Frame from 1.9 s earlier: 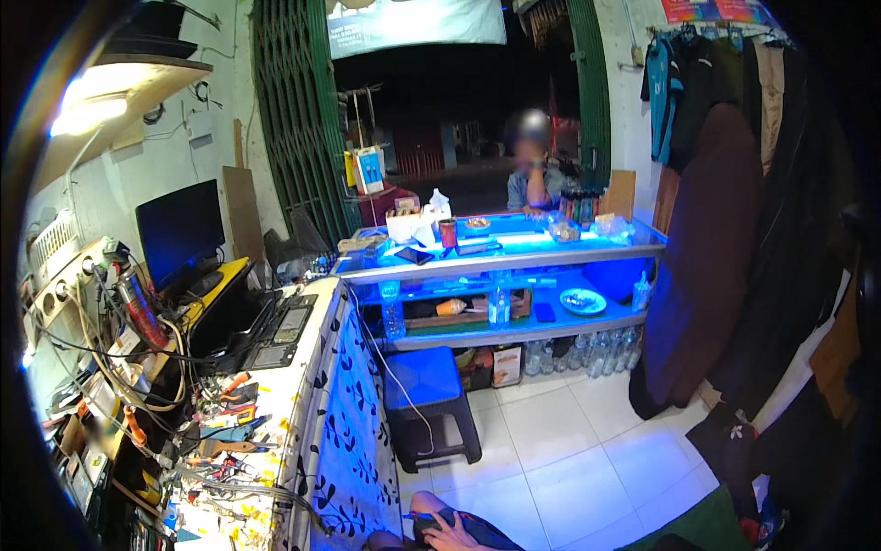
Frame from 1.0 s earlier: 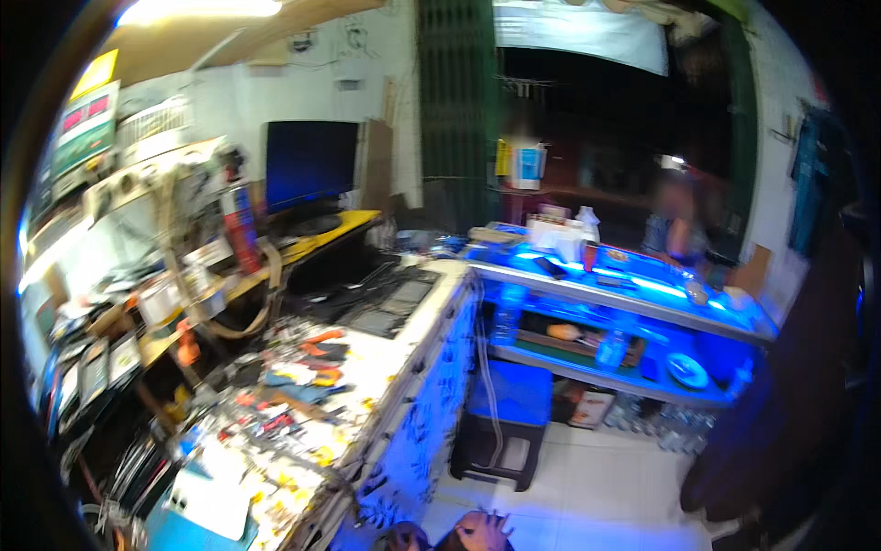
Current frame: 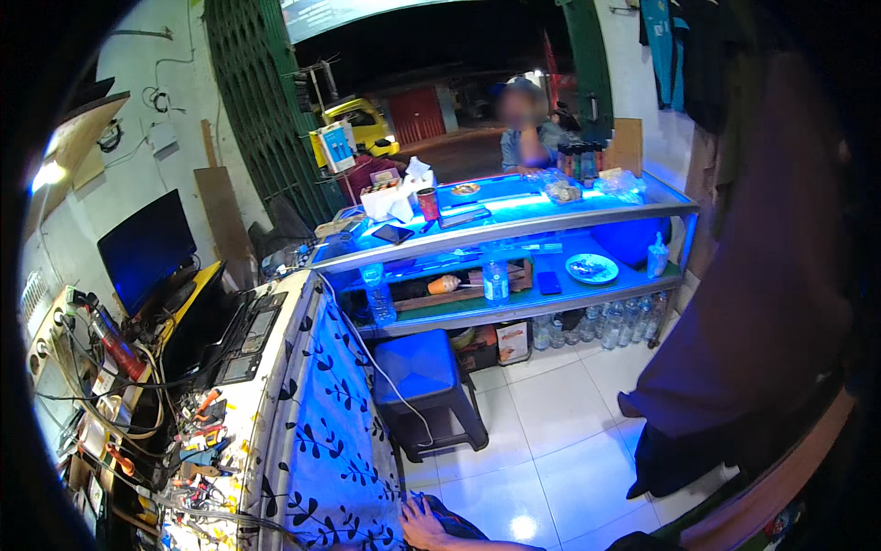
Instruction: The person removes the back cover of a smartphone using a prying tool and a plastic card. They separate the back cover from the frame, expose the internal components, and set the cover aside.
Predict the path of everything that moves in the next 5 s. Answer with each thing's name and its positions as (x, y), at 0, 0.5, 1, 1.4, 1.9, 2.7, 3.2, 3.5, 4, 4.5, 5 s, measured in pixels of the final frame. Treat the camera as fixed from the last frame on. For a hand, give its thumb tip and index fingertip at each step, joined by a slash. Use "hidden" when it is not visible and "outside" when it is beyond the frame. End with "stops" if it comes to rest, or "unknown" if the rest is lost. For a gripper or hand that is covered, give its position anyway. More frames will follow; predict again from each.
right hand: (406, 534)/(402, 514) (410, 548)/(407, 532) outside/(385, 538) (334, 541)/outside (257, 535)/outside (261, 474)/outside unknown

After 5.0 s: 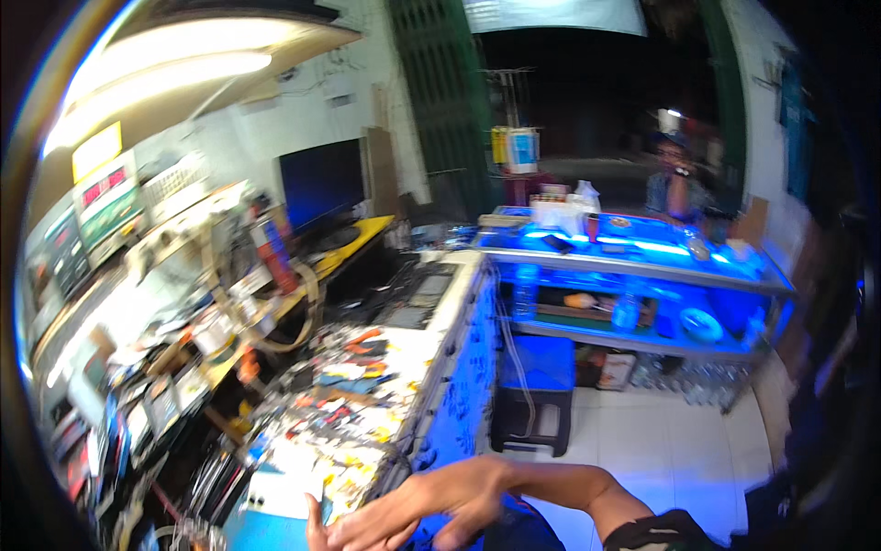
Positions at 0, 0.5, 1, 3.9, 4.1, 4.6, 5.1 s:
pale green smartphone: (284, 495) (284, 495) (284, 495) (284, 495) (284, 495) (278, 493) outside
left hand: (306, 498)/(387, 489) (311, 497)/(401, 494) outside unknown
right hand: outside/(348, 544) outside outside outside/(437, 545) (326, 527)/(304, 498) (308, 505)/(282, 463) outside/(314, 531)

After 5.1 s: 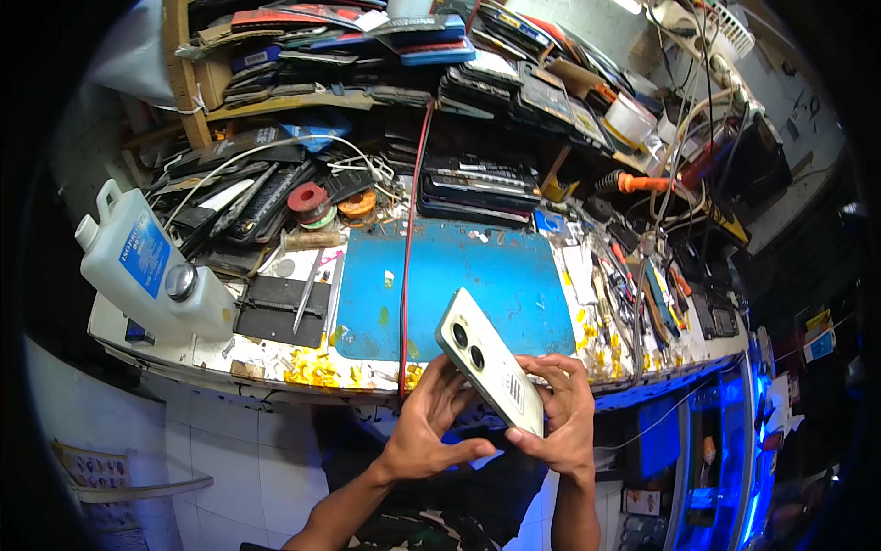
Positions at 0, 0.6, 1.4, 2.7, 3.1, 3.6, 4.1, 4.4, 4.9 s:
pale green smartphone: (491, 365) (492, 392) (459, 425) (477, 436) (494, 435) (519, 492) (520, 495) stops
left hand: (491, 454)/(460, 344) (467, 420)/(461, 332) (415, 441)/(413, 374) (485, 492)/(423, 359) (494, 490)/(438, 355) (429, 418)/(533, 464) (448, 423)/(553, 488) (446, 421)/(551, 456) (429, 428)/(539, 461)
right hand: (505, 432)/(542, 355) (495, 489)/(544, 384) (482, 476)/(517, 436) (556, 483)/(520, 411) (540, 474)/(553, 404) (560, 452)/(551, 424) (543, 508)/(546, 429) (548, 507)/(558, 428) (556, 508)/(560, 446)

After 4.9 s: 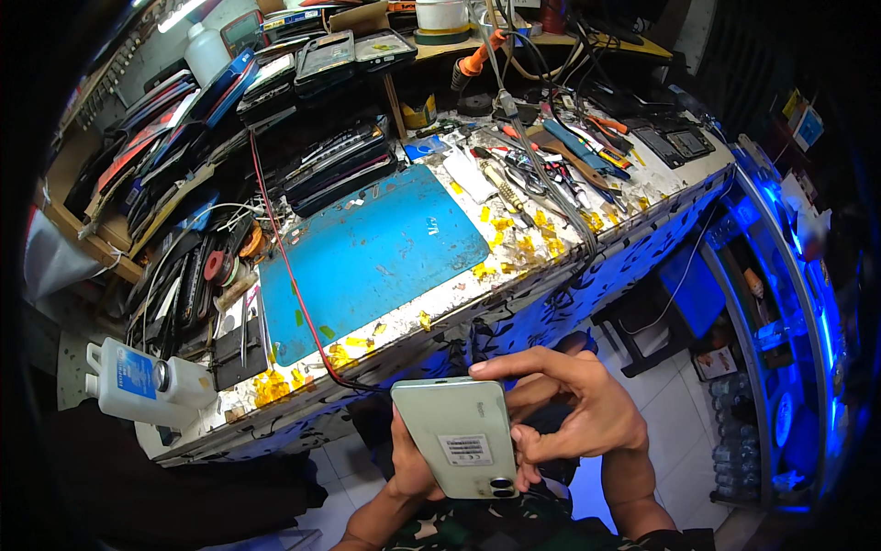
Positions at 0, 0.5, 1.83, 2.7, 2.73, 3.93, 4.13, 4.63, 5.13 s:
pale green smartphone: (457, 438) (469, 448) (479, 451) (495, 478) (498, 483) (489, 370) (467, 347) (393, 263) (367, 268)
left hand: (374, 397)/(492, 388) (390, 417)/(513, 409) (400, 421)/(520, 419) (430, 496)/(515, 441) (436, 522)/(515, 438) (511, 446)/(444, 340) (486, 401)/(436, 302) (384, 311)/(373, 225) (407, 337)/(383, 277)
right hand: (515, 438)/(478, 367) (528, 441)/(504, 403) (535, 431)/(513, 413) (547, 465)/(532, 454) (549, 471)/(536, 461) (524, 336)/(522, 319) (510, 330)/(513, 301) (449, 436)/(465, 433) (460, 445)/(465, 437)

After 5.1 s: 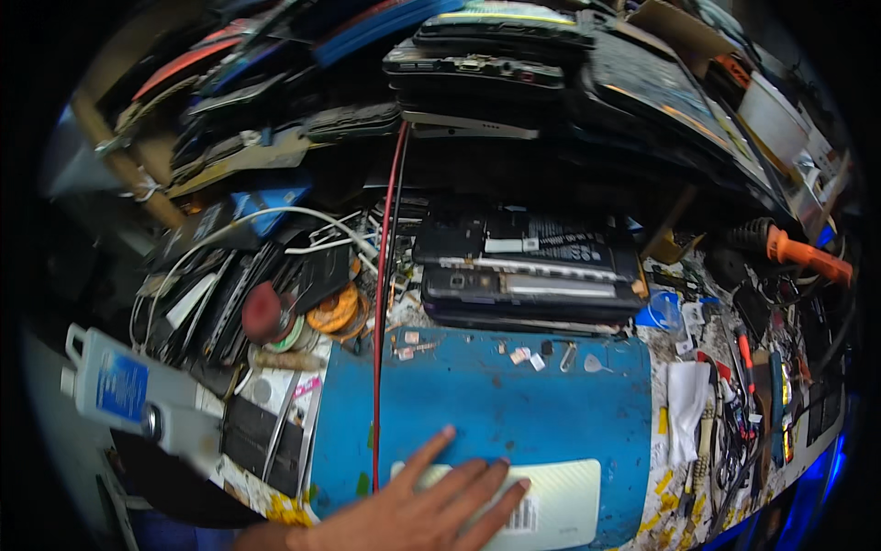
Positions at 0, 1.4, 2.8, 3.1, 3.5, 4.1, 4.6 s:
flat metal prying blade with taped handle: (708, 453) (708, 453) (577, 500) (532, 522) outside (497, 541) (536, 536)
crumpled white tissue: (686, 406) (686, 406) (686, 406) (686, 406) (647, 409) (710, 415) (710, 415)
slim brass-coloured tool: hidden (661, 493) (661, 493) (661, 493) (666, 502) (671, 511) (711, 475)
left hand: outside/(506, 482) (418, 519)/(423, 446) (563, 527)/(574, 487) (492, 532)/(470, 513) (397, 532)/(381, 491) (439, 529)/(409, 513) outside/(456, 546)
right hand: (450, 528)/(459, 520) (690, 476)/(705, 463) (593, 525)/(589, 492) (589, 531)/(584, 494) (618, 462)/(636, 440) (650, 506)/(667, 493) (702, 510)/(717, 493)

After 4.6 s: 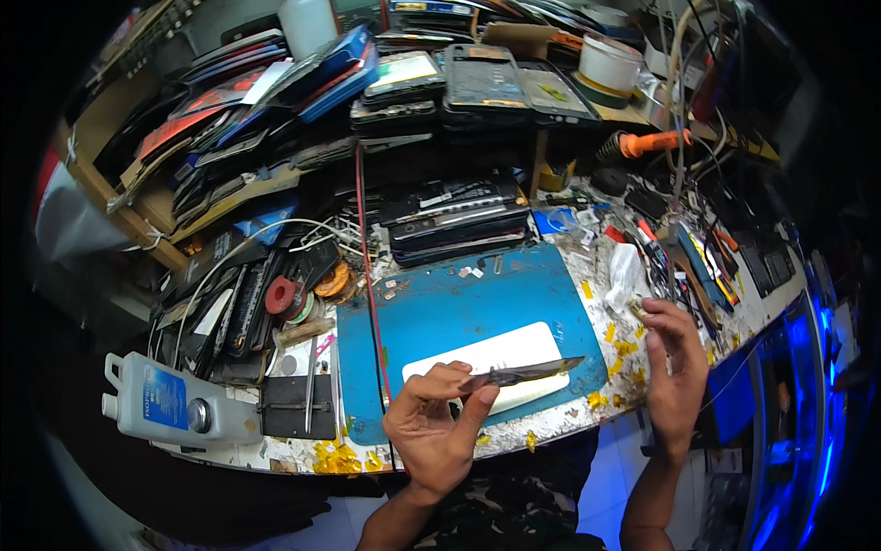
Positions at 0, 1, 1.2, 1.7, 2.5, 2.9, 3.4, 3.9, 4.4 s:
pale green smartphone: (485, 369) (485, 369) (485, 369) (500, 374) (472, 382) (454, 408) (461, 446) (455, 456) (456, 456)
flat metal prying blade with taped handle: (516, 375) (529, 449) (537, 489) (578, 462) (536, 413) (523, 404) (540, 433) (541, 449) (540, 449)
left hand: (493, 395)/(460, 390) (517, 461)/(476, 434) (498, 509)/(490, 491) (500, 420)/(483, 338) (521, 417)/(439, 337) (453, 413)/(430, 351) (440, 445)/(444, 392) (474, 476)/(454, 414) (476, 471)/(451, 414)
right hand: (646, 335)/(647, 315) (531, 460)/(507, 441) (534, 510)/(509, 478) (571, 477)/(560, 441) (501, 457)/(512, 399) (501, 442)/(499, 410) (541, 440)/(548, 409) (511, 449)/(529, 424) (512, 449)/(530, 427)

